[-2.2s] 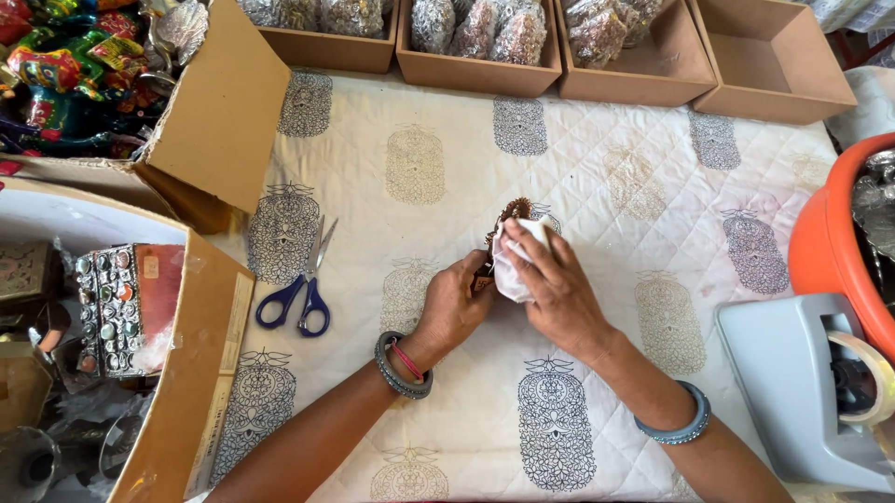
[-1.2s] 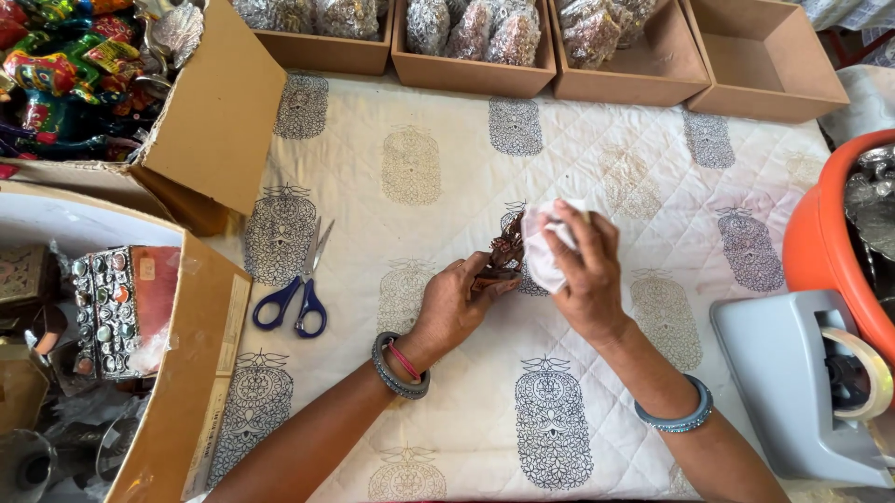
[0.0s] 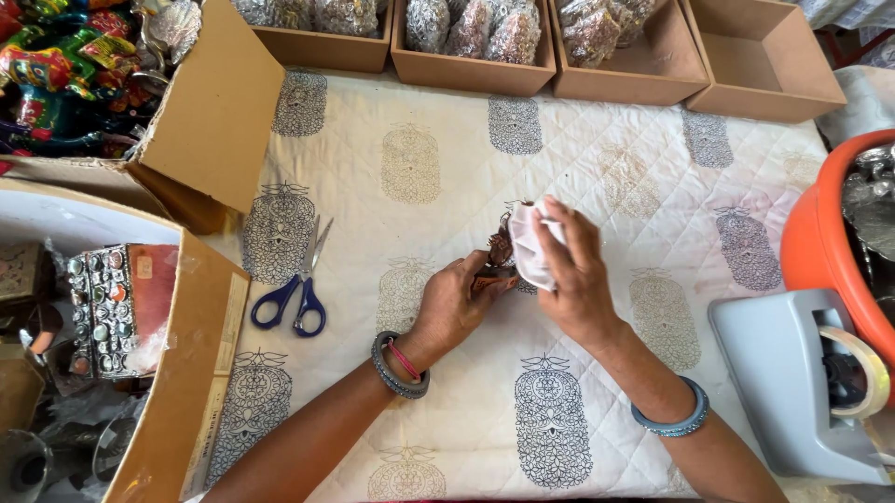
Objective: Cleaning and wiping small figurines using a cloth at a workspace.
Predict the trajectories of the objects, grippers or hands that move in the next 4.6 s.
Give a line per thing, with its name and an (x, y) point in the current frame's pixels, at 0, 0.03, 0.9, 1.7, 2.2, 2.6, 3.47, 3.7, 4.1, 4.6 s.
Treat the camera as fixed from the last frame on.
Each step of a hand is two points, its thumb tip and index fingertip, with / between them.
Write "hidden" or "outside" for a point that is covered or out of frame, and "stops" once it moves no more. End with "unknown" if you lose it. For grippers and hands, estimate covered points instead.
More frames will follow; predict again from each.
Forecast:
bronze deity figurine: (501, 253) (500, 253) (504, 235) (499, 241) (492, 239) (492, 237) (497, 243) (491, 235) (499, 232) (498, 243)
white wiping cloth: (530, 245) (526, 248) (504, 265) (545, 248) (526, 253) (524, 254) (533, 254) (511, 260) (503, 281) (535, 269)
left hand: (508, 285)/(497, 263) (506, 286)/(495, 264) (491, 285)/(489, 261) (498, 280)/(494, 261) (499, 281)/(491, 259) (494, 281)/(487, 260) (498, 280)/(490, 259) (484, 280)/(482, 259) (478, 281)/(482, 261) (500, 282)/(491, 262)
right hand: (543, 260)/(534, 215) (538, 262)/(526, 217) (526, 280)/(485, 248) (542, 265)/(534, 238) (540, 274)/(514, 232) (542, 275)/(519, 247) (545, 276)/(524, 235) (536, 278)/(499, 240) (511, 300)/(486, 273) (544, 285)/(531, 269)

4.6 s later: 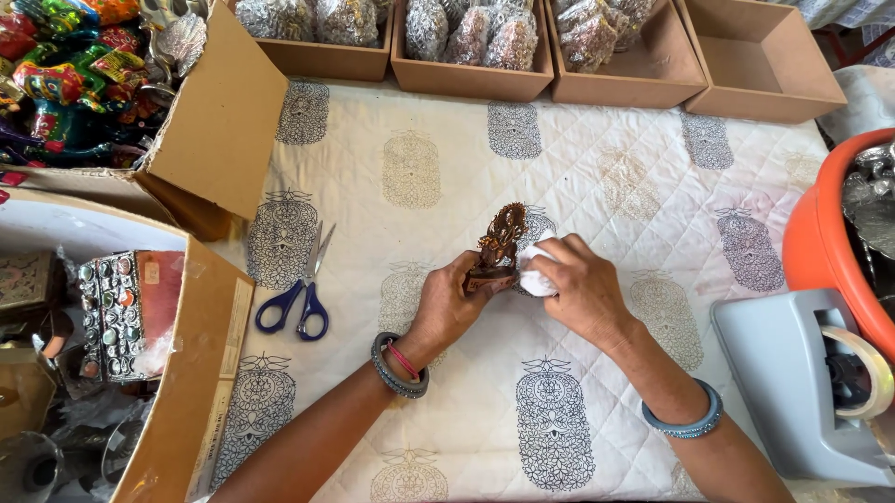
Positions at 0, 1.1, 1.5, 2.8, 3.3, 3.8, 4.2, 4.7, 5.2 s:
bronze deity figurine: (498, 246) (500, 248) (498, 254) (499, 298) (499, 298) (499, 298) (499, 298) (500, 251) (491, 248)
white wiping cloth: (536, 271) (525, 280) (512, 275) (519, 292) (512, 282) (511, 283) (516, 301) (527, 301) (494, 303)
right hand: (544, 287)/(531, 272) (532, 292)/(524, 273) (519, 307)/(495, 264) (514, 318)/(503, 280) (523, 295)/(501, 271) (520, 295)/(498, 273) (503, 317)/(496, 286) (528, 322)/(519, 277) (486, 322)/(477, 281)

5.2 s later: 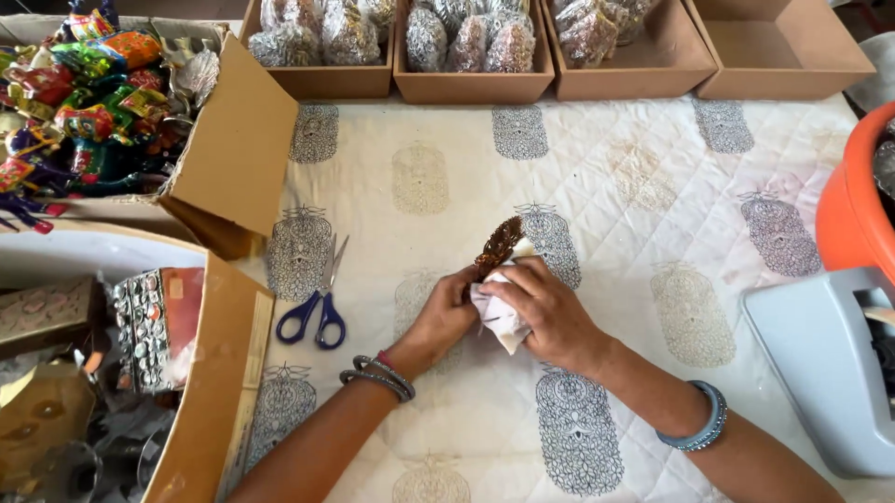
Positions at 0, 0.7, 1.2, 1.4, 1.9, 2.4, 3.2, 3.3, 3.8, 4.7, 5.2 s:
bronze deity figurine: (495, 251) (482, 248) (479, 274) (468, 255) (478, 251) (477, 249) (469, 255) (475, 253) (476, 244) (477, 251) (467, 249)
white wiping cloth: (502, 306) (498, 283) (495, 238) (477, 252) (507, 260) (512, 261) (502, 247) (515, 232) (488, 272) (516, 230) (506, 243)
left hand: (485, 305)/(500, 275) (490, 311)/(501, 280) (490, 305)/(497, 271) (484, 300)/(491, 270) (487, 297)/(492, 268) (483, 300)/(494, 269) (481, 299)/(487, 268) (482, 298)/(489, 266) (482, 307)/(488, 279) (483, 298)/(489, 263) (480, 292)/(483, 266)
right hand: (497, 326)/(483, 285) (512, 316)/(472, 276) (521, 262)/(496, 218) (506, 279)/(467, 252) (519, 280)/(494, 260) (526, 276)/(503, 267) (514, 259)/(485, 248) (532, 244)/(506, 221) (508, 288)/(469, 279) (537, 251)/(506, 221) (526, 268)/(503, 263)

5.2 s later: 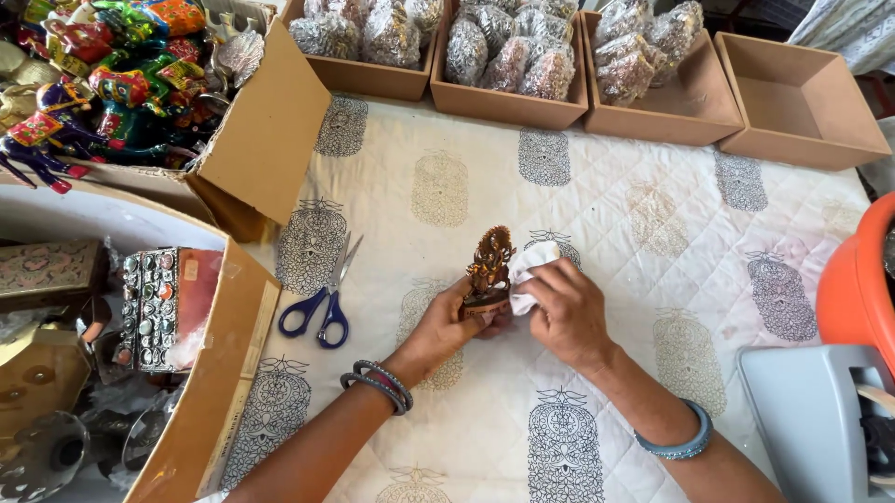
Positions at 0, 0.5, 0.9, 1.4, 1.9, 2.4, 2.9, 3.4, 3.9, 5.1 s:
bronze deity figurine: (489, 271) (500, 273) (494, 272) (506, 280) (498, 280) (488, 268) (495, 269) (490, 271) (497, 278) (533, 256)
white wiping cloth: (530, 272) (511, 310) (555, 271) (524, 283) (535, 276) (528, 275) (509, 314) (602, 301) (679, 313) (679, 313)
left hand: (492, 315)/(498, 289) (481, 322)/(496, 297) (499, 315)/(505, 291) (494, 331)/(506, 302) (503, 321)/(509, 301) (492, 307)/(494, 292) (478, 327)/(491, 292) (494, 313)/(498, 288) (497, 323)/(505, 289) (485, 309)/(486, 283)
right hand: (543, 298)/(521, 290) (515, 332)/(489, 306) (561, 285)/(543, 256) (520, 307)/(492, 292) (543, 284)/(530, 241) (537, 303)/(525, 289) (495, 335)/(483, 309) (607, 296)/(594, 287) (537, 300)/(534, 266) (548, 274)/(548, 272)

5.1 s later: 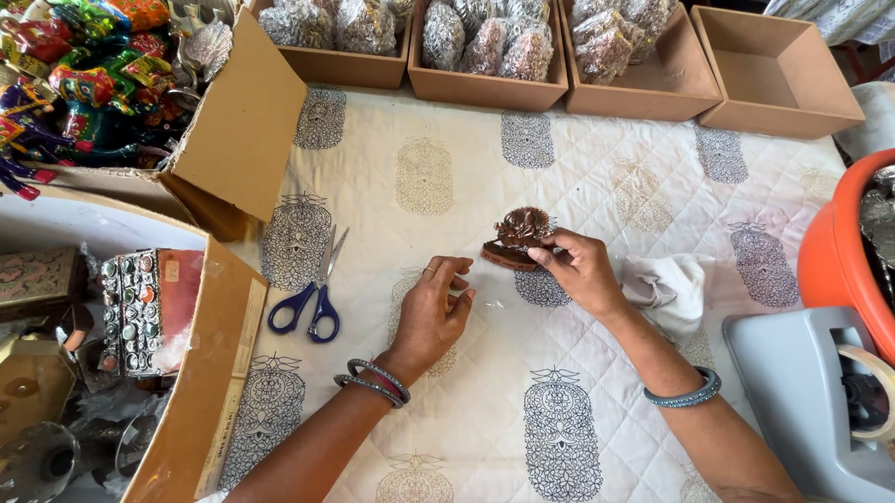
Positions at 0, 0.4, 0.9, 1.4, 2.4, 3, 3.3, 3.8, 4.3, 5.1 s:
bronze deity figurine: (519, 238) (522, 237) (512, 223) (510, 217) (510, 217) (510, 217) (510, 217) (510, 217) (508, 221) (484, 245)
white wiping cloth: (663, 292) (663, 292) (663, 292) (663, 292) (663, 292) (663, 292) (663, 292) (663, 292) (663, 292) (642, 284)
left hand: (471, 292)/(471, 266) (471, 296)/(475, 276) (470, 296)/(474, 278) (465, 292)/(472, 276) (479, 290)/(485, 273) (490, 290)/(491, 277) (489, 289)/(491, 275) (467, 289)/(471, 273) (474, 281)/(468, 259) (478, 278)/(480, 270)
right hand: (533, 253)/(533, 252) (527, 259)/(531, 246) (523, 264)/(522, 250) (510, 307)/(511, 293) (757, 451)/(767, 445) (786, 494)/(788, 492) (809, 498)/(806, 480) (602, 308)/(603, 293) (510, 259)/(515, 237) (630, 297)/(644, 250)

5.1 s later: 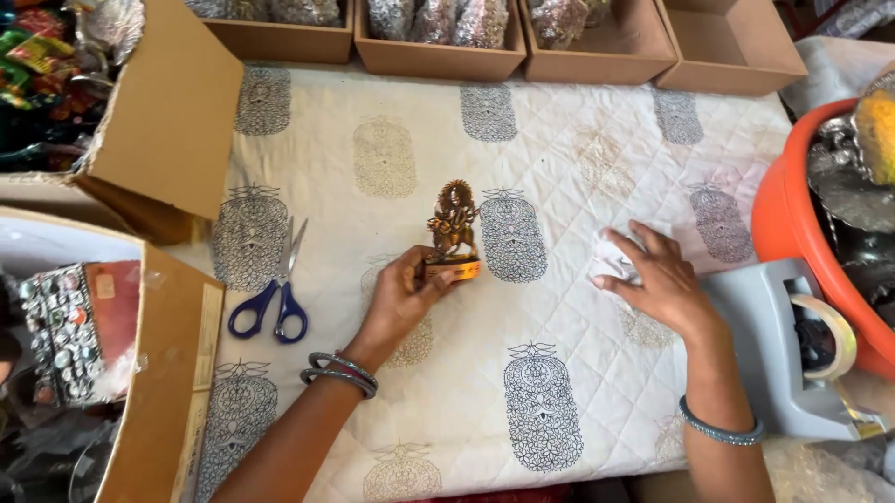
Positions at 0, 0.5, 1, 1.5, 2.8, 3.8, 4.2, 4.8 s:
bronze deity figurine: (453, 232) (469, 239) (466, 236) (475, 241) (467, 242) (473, 228) (472, 240) (475, 214)
white wiping cloth: (615, 260) (516, 232) (501, 243) (513, 252) (501, 227) (491, 242) (514, 246) (506, 253)
right hand: (606, 276)/(616, 227) (513, 229)/(524, 200) (502, 270)/(489, 255) (513, 257)/(507, 236) (502, 257)/(479, 225) (490, 279)/(465, 265) (525, 262)/(504, 252) (509, 257)/(483, 243)

